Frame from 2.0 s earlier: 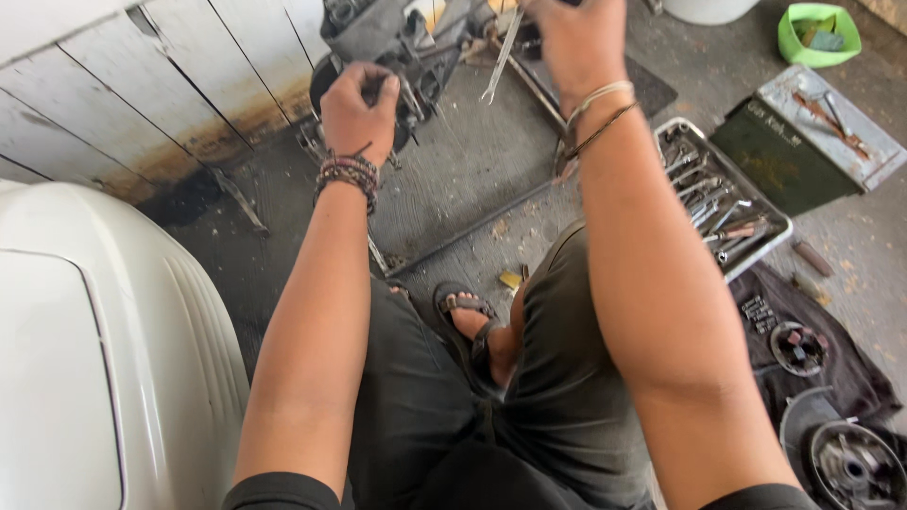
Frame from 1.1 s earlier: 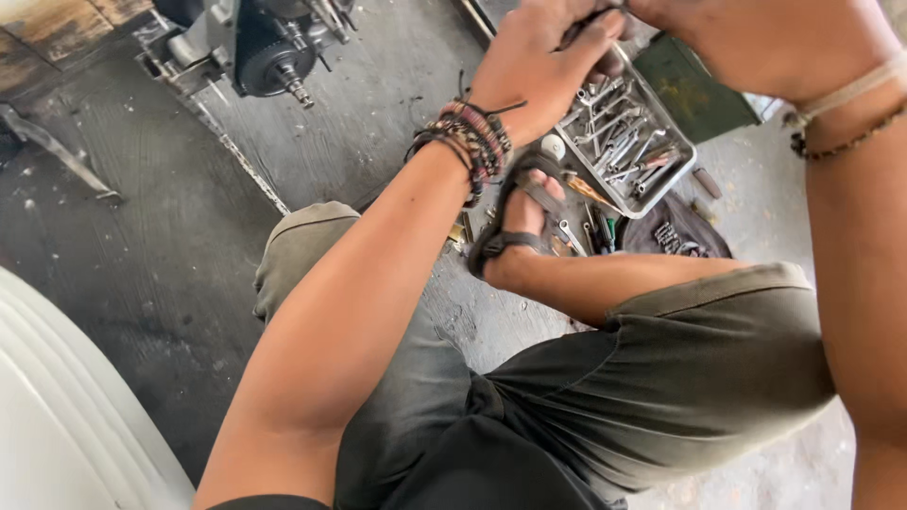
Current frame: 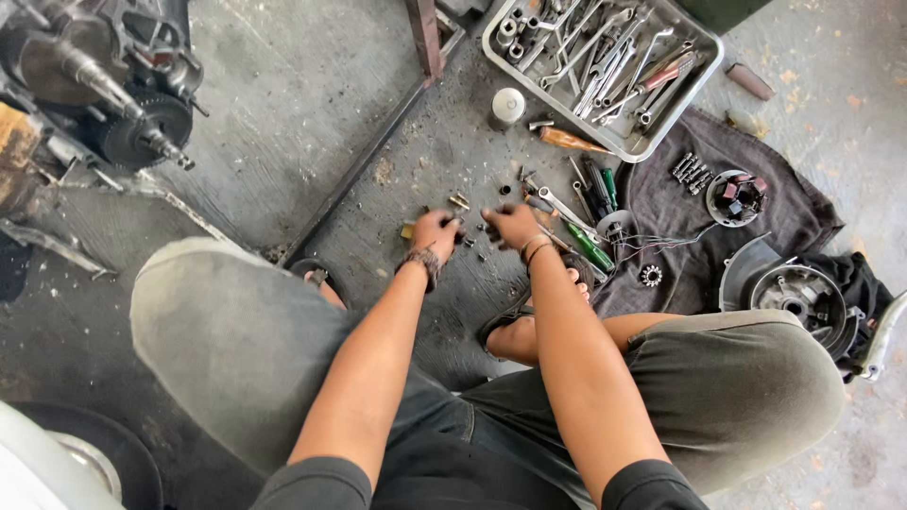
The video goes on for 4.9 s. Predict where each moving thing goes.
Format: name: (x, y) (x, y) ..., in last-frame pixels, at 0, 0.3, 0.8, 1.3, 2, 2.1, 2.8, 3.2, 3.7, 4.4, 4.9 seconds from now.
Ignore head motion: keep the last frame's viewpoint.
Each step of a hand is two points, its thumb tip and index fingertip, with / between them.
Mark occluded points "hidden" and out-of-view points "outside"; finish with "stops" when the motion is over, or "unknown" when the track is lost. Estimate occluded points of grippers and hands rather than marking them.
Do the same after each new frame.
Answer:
silver combination wrench: hidden (419, 227) (421, 226) (416, 228) (431, 229) (422, 229) (428, 226) (414, 220) (400, 193) (383, 206) (374, 186)
small brass-colored bolt: (462, 198) (462, 198) (462, 198) (462, 198) (462, 198) (462, 198) (465, 198) (466, 198) (421, 185) (407, 209) (392, 189)
left hand: (461, 224)/(457, 223) (418, 233)/(419, 229) (419, 233)/(424, 230) (415, 236)/(421, 233) (432, 237)/(432, 231) (424, 237)/(424, 232) (426, 235)/(424, 230) (416, 228)/(416, 222) (404, 199)/(411, 196) (406, 210)/(407, 214) (394, 185)/(398, 184)
right hand: (480, 213)/(491, 218) (474, 236)/(480, 232) (478, 238)/(480, 238) (478, 236)/(478, 240) (475, 212)/(479, 206) (474, 210)/(477, 203) (469, 207)/(472, 202) (465, 200)/(467, 197) (425, 182)/(429, 174) (404, 203)/(409, 194) (390, 191)/(393, 174)

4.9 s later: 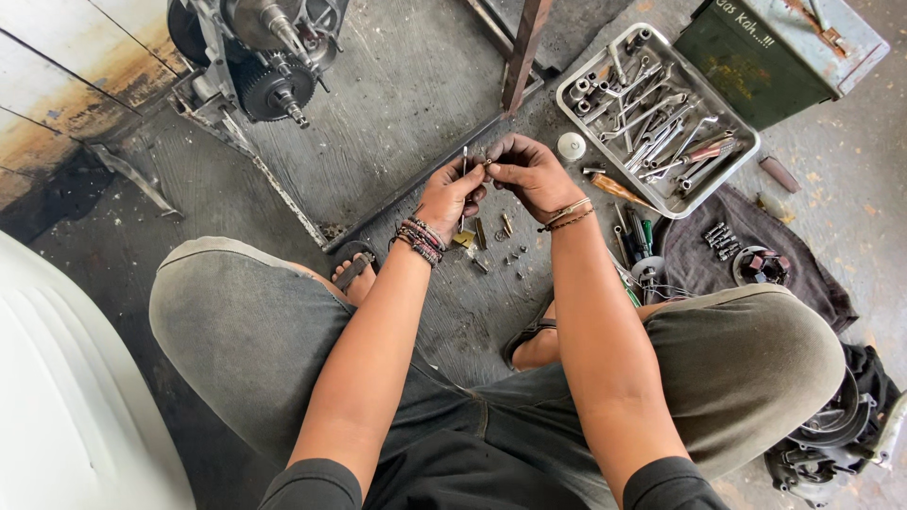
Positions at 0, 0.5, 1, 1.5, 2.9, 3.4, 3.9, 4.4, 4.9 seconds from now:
silver combination wrench: (465, 164) (462, 196) (447, 221) (451, 227) (359, 124) outside outside outside outside
small brass-colored bolt: (486, 164) (488, 190) hidden hidden hidden hidden hidden hidden hidden
left hand: (483, 167)/(485, 167) (481, 197)/(479, 204) (461, 227)/(462, 233) (463, 232)/(465, 237) (401, 120)/(402, 122) outside outside outside outside
right hand: (483, 167)/(487, 154) (490, 186)/(495, 184) (511, 233)/(513, 229) (510, 235)/(502, 231) (406, 125)/(408, 78) outside outside outside outside

